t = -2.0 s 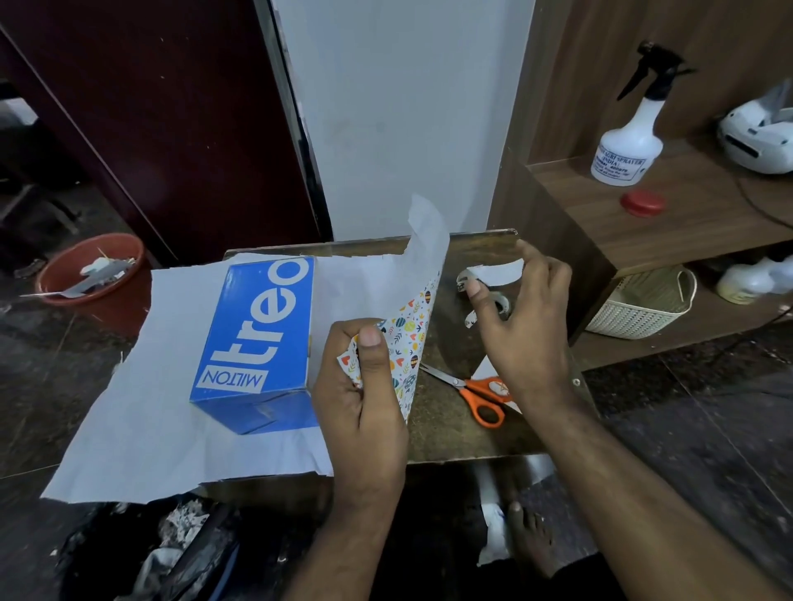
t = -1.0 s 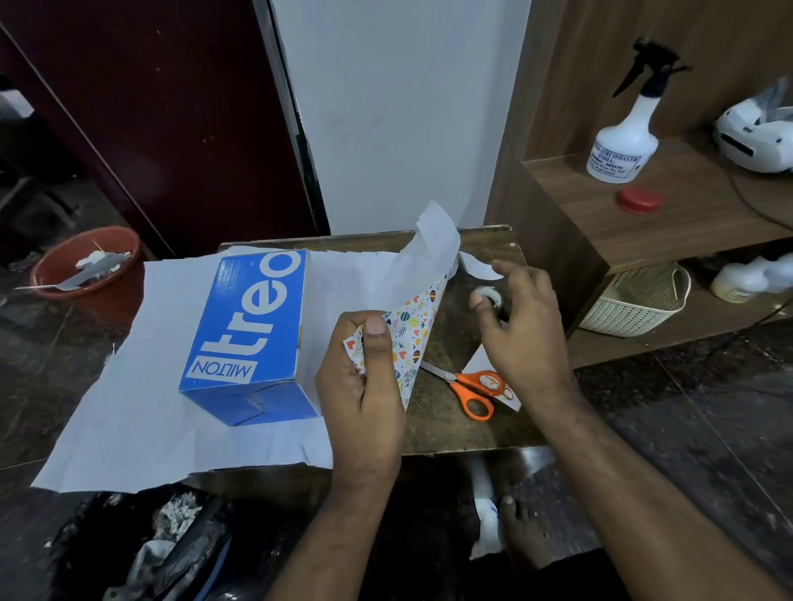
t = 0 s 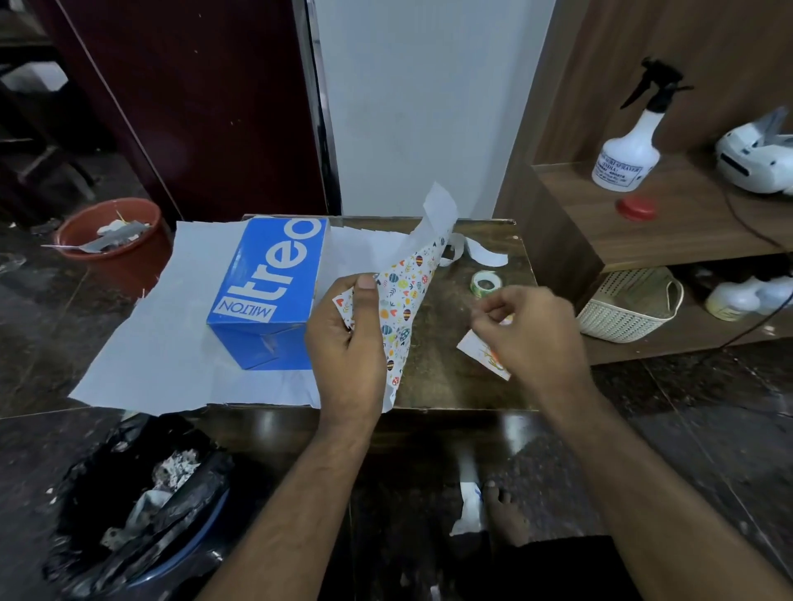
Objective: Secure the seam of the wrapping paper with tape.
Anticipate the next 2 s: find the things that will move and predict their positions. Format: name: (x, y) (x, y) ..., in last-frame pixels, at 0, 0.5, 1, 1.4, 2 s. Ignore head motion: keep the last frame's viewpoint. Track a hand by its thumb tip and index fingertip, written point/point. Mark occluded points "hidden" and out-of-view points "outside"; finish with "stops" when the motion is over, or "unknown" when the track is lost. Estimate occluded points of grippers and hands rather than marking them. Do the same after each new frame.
patterned wrapping paper with white back: (316, 304) (324, 312) (346, 313) (321, 323) (309, 318)
blue Milton Treo box: (269, 291) (269, 291) (269, 291) (269, 291) (283, 280)
left hand: (362, 276)/(388, 281) (383, 284)/(405, 290) (424, 275)/(461, 283) (374, 276)/(391, 272) (306, 288)/(309, 265)
right hand: (478, 315)/(477, 317) (474, 297)/(479, 296) (479, 264)/(489, 243) (514, 240)/(473, 244) (447, 249)/(408, 257)

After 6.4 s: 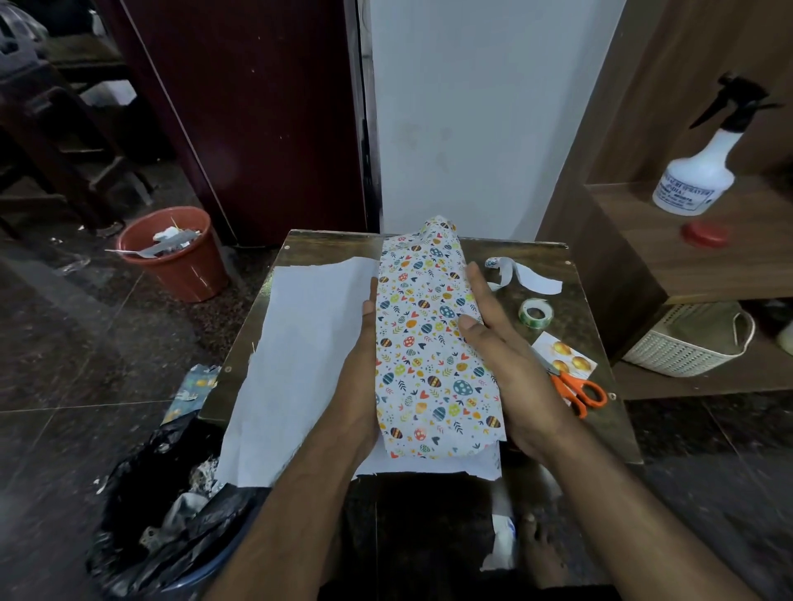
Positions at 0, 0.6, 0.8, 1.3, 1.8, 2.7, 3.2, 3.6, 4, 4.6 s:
patterned wrapping paper with white back: (403, 359) (400, 359) (390, 361) (392, 366) (400, 364) (398, 364) (397, 363) (399, 363) (402, 357) (412, 375)
left hand: (385, 299)/(420, 321) (375, 318)/(389, 302) (349, 318)/(377, 298) (396, 314)/(384, 329) (395, 314)/(394, 336) (390, 320)/(397, 342) (387, 320)/(393, 342) (329, 366)/(237, 333) (300, 333)/(264, 328) (357, 299)/(343, 336)
right hand: (456, 316)/(467, 265) (447, 327)/(438, 279) (444, 324)/(422, 282) (434, 328)/(422, 287) (440, 325)/(433, 287) (432, 340)/(407, 304) (435, 340)/(409, 301) (433, 344)/(408, 307) (437, 342)/(409, 306) (422, 361)/(385, 326)

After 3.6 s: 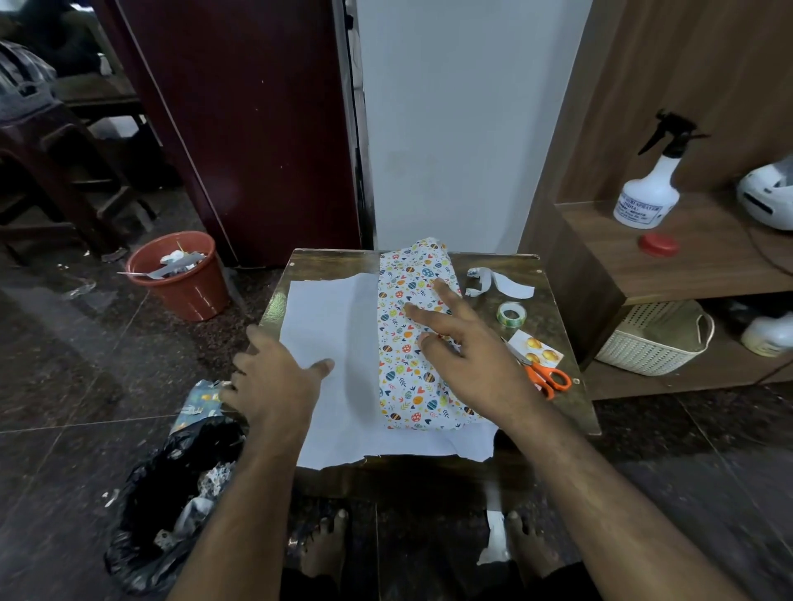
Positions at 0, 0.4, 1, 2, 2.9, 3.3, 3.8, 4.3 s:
patterned wrapping paper with white back: (394, 353) (396, 350) (404, 360) (391, 370) (403, 365) (416, 370) (402, 370) (401, 370)
left hand: (334, 363)/(253, 337) (309, 334)/(278, 330) (359, 299)/(348, 328) (343, 305)/(323, 336) (373, 301)/(360, 328) (392, 292)/(382, 329) (367, 292)/(354, 326) (368, 297)/(351, 332)
right hand: (422, 336)/(400, 307) (424, 334)/(401, 306) (413, 349)/(382, 322) (376, 325)/(360, 290) (391, 353)/(356, 300) (413, 328)/(386, 288) (382, 332)/(350, 314) (383, 344)/(355, 313)

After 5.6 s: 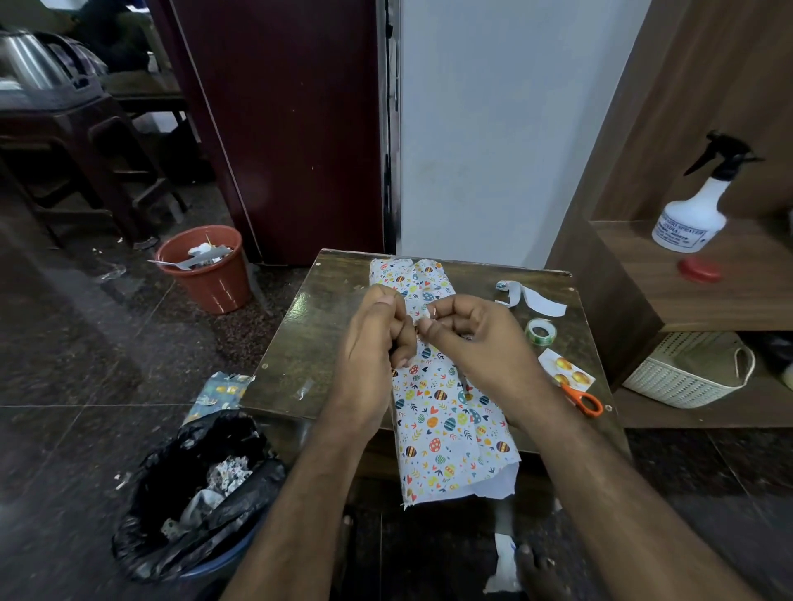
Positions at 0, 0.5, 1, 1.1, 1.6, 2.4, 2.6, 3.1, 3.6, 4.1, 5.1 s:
patterned wrapping paper with white back: (434, 382) (432, 382) (436, 381) (437, 381) (435, 384) (434, 355) (448, 358) (440, 353) (430, 374) stops
small roll of clear tape: (540, 332) (540, 332) (540, 332) (540, 332) (540, 332) (540, 332) (541, 332) (520, 311) (450, 378) (486, 389) (504, 408)
left hand: (386, 304)/(400, 322) (370, 281)/(385, 304) (415, 338)/(393, 319) (413, 340)/(419, 327) (418, 343)/(399, 305) (417, 338)/(404, 307) (416, 339)/(446, 322) (421, 333)/(454, 329) (450, 361)/(453, 321) (506, 398)/(445, 301) (546, 394)/(514, 414)
right hand: (420, 318)/(421, 319) (433, 322)/(441, 308) (436, 323)/(445, 312) (436, 321)/(448, 310) (447, 326)/(438, 308) (473, 320)/(475, 299) (549, 340)/(540, 332) (521, 310)/(521, 313) (460, 399)/(448, 385) (536, 365)/(486, 372) (564, 361)/(559, 370)

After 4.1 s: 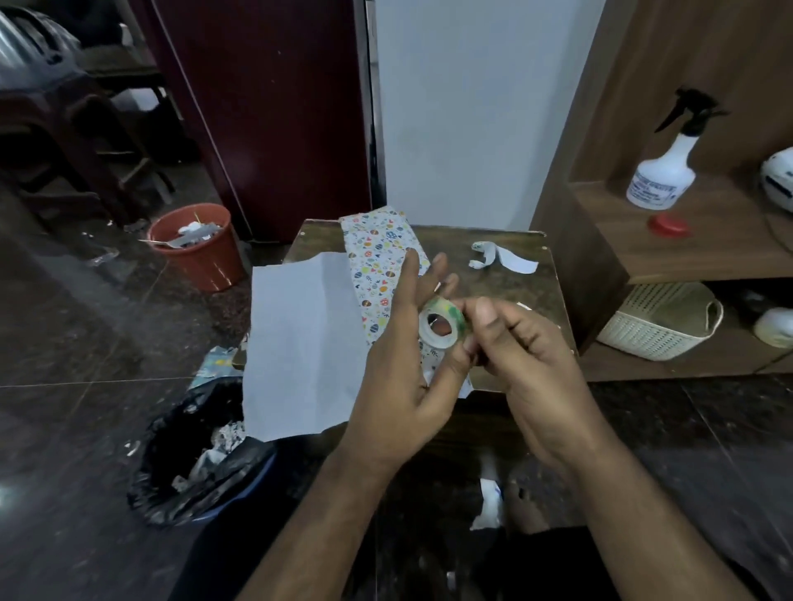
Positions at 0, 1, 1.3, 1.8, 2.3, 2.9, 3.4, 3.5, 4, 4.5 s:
small roll of clear tape: (441, 323) (455, 336) (460, 349) (472, 358) (489, 363) (480, 371) (469, 366) (467, 365) (464, 365) (458, 354)
orange-handled scissors: hidden hidden hidden hidden hidden (530, 353) (532, 357) (530, 358) (534, 354) (579, 269)
left hand: (461, 332)/(405, 249) (489, 322)/(467, 345) (492, 326)/(469, 295) (500, 331)/(496, 291) (518, 350)/(515, 320) (510, 358)/(508, 330) (499, 355)/(499, 326) (496, 354)/(496, 326) (492, 355)/(491, 327) (482, 344)/(484, 313)
right hand: (479, 297)/(442, 309) (503, 292)/(499, 301) (499, 296)/(499, 305) (506, 293)/(502, 297) (554, 376)/(552, 385) (529, 359)/(517, 339) (536, 365)/(546, 331) (536, 368)/(545, 334) (519, 361)/(546, 353) (550, 287)/(570, 257)

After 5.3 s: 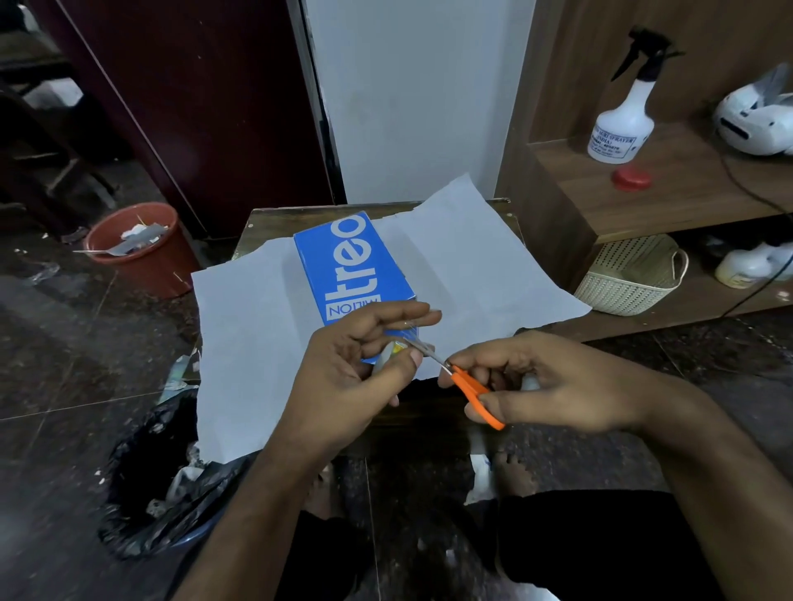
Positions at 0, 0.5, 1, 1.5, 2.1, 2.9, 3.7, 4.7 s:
small roll of clear tape: (393, 356) (391, 357) (391, 354) (409, 338) (425, 350) (427, 350) (440, 345) (448, 354)
orange-handled scissors: (462, 380) (464, 378) (463, 377) (510, 414) (537, 351) hidden hidden (502, 334)
left hand: (410, 353)/(421, 315) (411, 353)/(420, 315) (412, 345)/(418, 311) (428, 334)/(428, 300) (450, 343)/(453, 301) (456, 347)/(455, 301) (475, 347)/(448, 275) (481, 356)/(470, 296)
right hand: (473, 407)/(441, 387) (477, 406)/(446, 386) (471, 415)/(453, 385) (519, 432)/(505, 415) (532, 365)/(557, 360) (478, 307)/(478, 325) (451, 321)/(443, 327) (510, 337)/(518, 312)

